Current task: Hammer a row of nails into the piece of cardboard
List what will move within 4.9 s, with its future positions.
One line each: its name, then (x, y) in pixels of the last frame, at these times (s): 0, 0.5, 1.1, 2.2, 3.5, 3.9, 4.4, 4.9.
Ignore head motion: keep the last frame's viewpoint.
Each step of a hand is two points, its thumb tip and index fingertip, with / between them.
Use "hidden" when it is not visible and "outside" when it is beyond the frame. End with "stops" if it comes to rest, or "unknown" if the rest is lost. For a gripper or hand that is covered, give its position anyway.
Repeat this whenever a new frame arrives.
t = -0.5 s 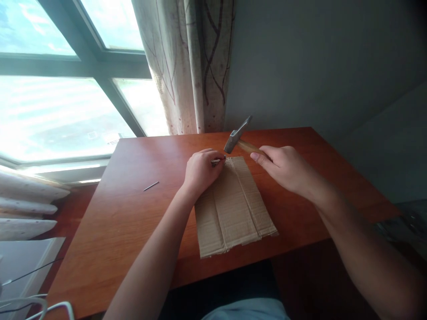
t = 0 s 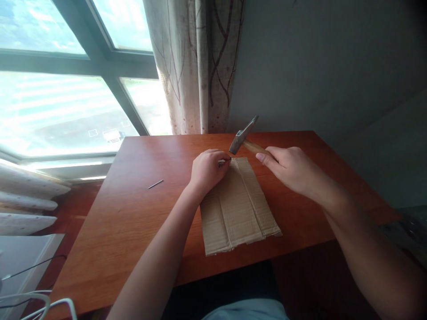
wooden-handled hammer: (255, 148) (254, 153) (255, 151) (254, 155) (278, 147) (253, 166) (250, 167) hidden
left hand: (226, 162)/(230, 162) (226, 161)/(229, 162) (226, 161)/(229, 163) (223, 167)/(226, 165) (225, 166)/(227, 164) (228, 164)/(230, 164) (230, 164)/(228, 164) (177, 162)/(178, 161)
right hand: (257, 156)/(276, 168) (255, 157)/(272, 170) (255, 157)/(272, 170) (253, 160)/(267, 172) (267, 149)/(278, 165) (246, 169)/(256, 178) (244, 170)/(254, 178) unknown

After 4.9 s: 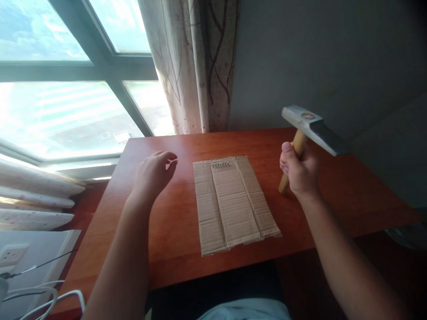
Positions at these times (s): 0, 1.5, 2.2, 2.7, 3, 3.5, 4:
wooden-handled hammer: hidden (325, 147) (315, 148) stops
left hand: (176, 162)/(178, 161) (232, 154)/(234, 154) (228, 158)/(231, 158) stops

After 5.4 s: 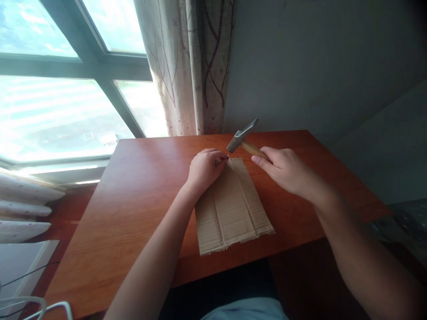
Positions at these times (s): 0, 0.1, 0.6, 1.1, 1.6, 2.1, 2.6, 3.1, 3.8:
wooden-handled hammer: (254, 151) (251, 155) (253, 151) (252, 157) (251, 158) (249, 160) (250, 159) (248, 163) (253, 163)
right hand: (253, 158)/(269, 168) (251, 161)/(265, 170) (251, 159)/(266, 169) (251, 163)/(264, 174) (249, 164)/(261, 174) (248, 166)/(260, 176) (249, 165)/(260, 175) (247, 168)/(258, 177) (250, 167)/(262, 176)

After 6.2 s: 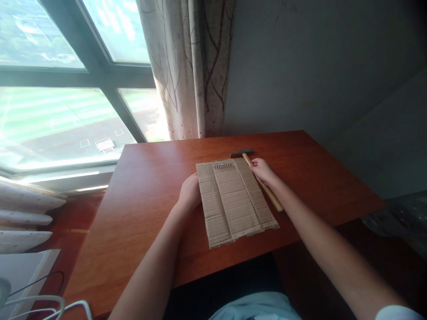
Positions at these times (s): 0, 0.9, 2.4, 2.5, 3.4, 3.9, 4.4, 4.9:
brown cardboard piece: (234, 198) (233, 200) (282, 167) (280, 168) (284, 163) stops
right hand: (248, 169)/(247, 167) (250, 167)/(251, 164) (294, 157)/(287, 154) (291, 157)/(285, 155) (214, 170)/(210, 173) (209, 173)/(211, 185) stops

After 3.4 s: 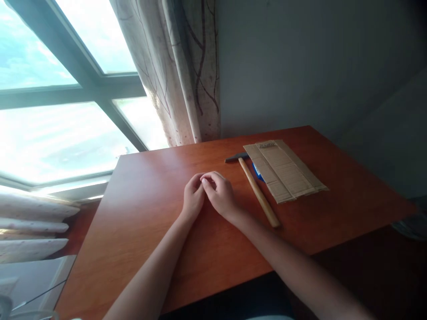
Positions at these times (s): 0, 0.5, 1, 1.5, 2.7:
left hand: (209, 183)/(211, 179) (212, 192)/(216, 185) stops
right hand: (203, 182)/(199, 185) (199, 185)/(204, 197) stops

